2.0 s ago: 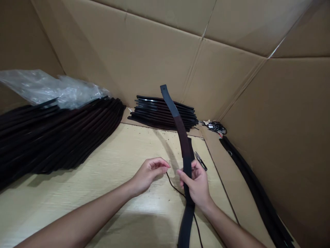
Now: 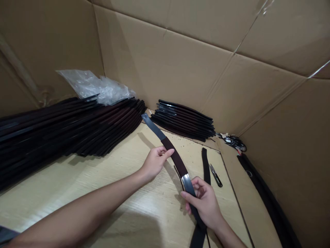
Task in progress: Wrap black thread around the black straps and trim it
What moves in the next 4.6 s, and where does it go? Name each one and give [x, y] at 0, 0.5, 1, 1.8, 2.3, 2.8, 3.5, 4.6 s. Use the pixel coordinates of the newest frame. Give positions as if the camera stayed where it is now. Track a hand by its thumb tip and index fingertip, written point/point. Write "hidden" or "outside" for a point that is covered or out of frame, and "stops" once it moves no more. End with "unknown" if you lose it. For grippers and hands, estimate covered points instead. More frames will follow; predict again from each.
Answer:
black strap wrapped with dark thread: [181, 170] [182, 167] [182, 170] [135, 126] [94, 115] hidden hidden hidden
left hand: [176, 149]/[171, 157] [181, 156]/[179, 154] [184, 170]/[185, 152] [152, 124]/[152, 127] [112, 116]/[111, 111] unknown
right hand: [181, 192]/[190, 191] [184, 192]/[183, 191] [196, 185]/[177, 195] [206, 170]/[200, 174] [211, 168]/[206, 171] [212, 168]/[208, 173] [214, 167]/[209, 170] [218, 165]/[214, 171]

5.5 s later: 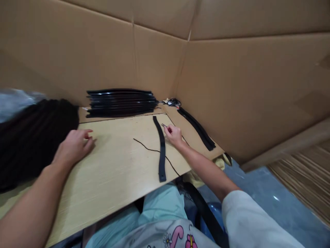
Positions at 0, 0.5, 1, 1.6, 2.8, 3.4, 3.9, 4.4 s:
black thread: [156, 151] [156, 151] [156, 151] [161, 152] [160, 152] [163, 156] stops
right hand: [164, 128]/[166, 133] [205, 175]/[206, 186] [204, 193]/[199, 194] [174, 154]/[164, 150] [179, 113]/[181, 110] [163, 113]/[163, 114] [162, 119]/[166, 117] [166, 113]/[168, 112]

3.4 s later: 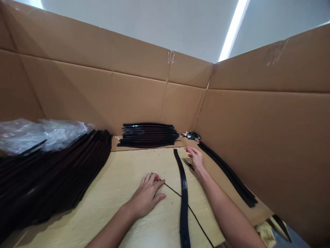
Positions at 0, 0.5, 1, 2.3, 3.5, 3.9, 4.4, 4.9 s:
left hand: [165, 196]/[166, 183] [164, 195]/[166, 183] [164, 195]/[165, 184] [164, 195]/[166, 184] [163, 195]/[166, 184] [164, 195]/[166, 183] [162, 178]/[161, 177] [160, 177]/[159, 180]
right hand: [187, 148]/[186, 149] [185, 154]/[188, 152] [190, 149]/[190, 147] [188, 151]/[192, 146] [180, 164]/[182, 155] [177, 166]/[178, 161] [161, 176]/[164, 175] [161, 175]/[164, 172]

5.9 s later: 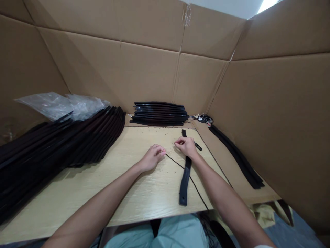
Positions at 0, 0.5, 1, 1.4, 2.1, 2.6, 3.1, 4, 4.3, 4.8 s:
left hand: [165, 152]/[165, 157] [166, 152]/[164, 156] [163, 150]/[163, 153] [164, 150]/[163, 153] [165, 150]/[163, 154] [165, 150]/[163, 154] [166, 151]/[162, 152] [166, 153]/[164, 149] stops
right hand: [176, 144]/[175, 145] [177, 143]/[177, 144] [169, 149]/[169, 150] [166, 152]/[165, 150] [170, 145]/[169, 148] [172, 144]/[173, 145] [165, 152]/[166, 149] [169, 148]/[169, 148] [172, 146]/[171, 147] [175, 143]/[175, 146]

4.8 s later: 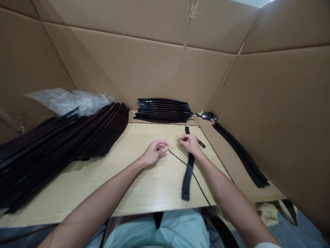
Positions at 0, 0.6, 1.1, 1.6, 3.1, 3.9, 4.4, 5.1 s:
plain black curved strap: [191, 161] [191, 161] [191, 161] [191, 161] [191, 161] [180, 161] [172, 155] [176, 152]
black thread: [193, 174] [193, 174] [194, 175] [193, 173] [192, 173] [171, 178] [156, 170] [152, 179]
left hand: [170, 149]/[168, 146] [166, 146]/[166, 148] [168, 146]/[166, 148] [164, 143]/[163, 145] [167, 152]/[171, 152] [148, 131]/[148, 136] [117, 125]/[115, 126] [122, 124]/[119, 123]
right hand: [178, 140]/[178, 143] [169, 148]/[169, 146] [168, 147]/[168, 148] [171, 143]/[171, 145] [195, 137]/[196, 135] [187, 142]/[189, 138] [185, 146]/[179, 140] [179, 154]/[168, 151]

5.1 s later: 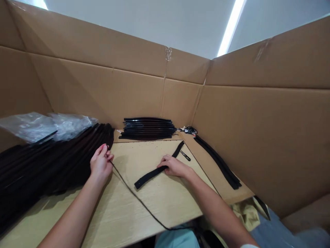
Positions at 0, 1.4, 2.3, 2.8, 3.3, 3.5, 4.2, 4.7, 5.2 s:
plain black curved strap: [163, 167] [171, 134] [166, 134] [165, 137] [165, 136] [171, 138] [166, 132] [171, 134] [172, 136]
black thread: [141, 202] [132, 170] [155, 171] [155, 172] [157, 173] [156, 173] [150, 171] [149, 171] [153, 172]
left hand: [109, 146]/[106, 145] [117, 127]/[105, 126] [149, 132]/[146, 129] [150, 137]/[148, 133] [147, 136]/[149, 137] [143, 132]/[148, 133] [140, 128]/[140, 127] [139, 127]/[141, 129] [143, 133]/[145, 135]
right hand: [167, 169]/[156, 169] [154, 138]/[150, 139] [148, 144]/[146, 142] [146, 150]/[145, 138] [148, 138]/[147, 141] [149, 138]/[148, 142] [150, 140]/[148, 135] [152, 138]/[149, 138] [154, 145]/[152, 142]

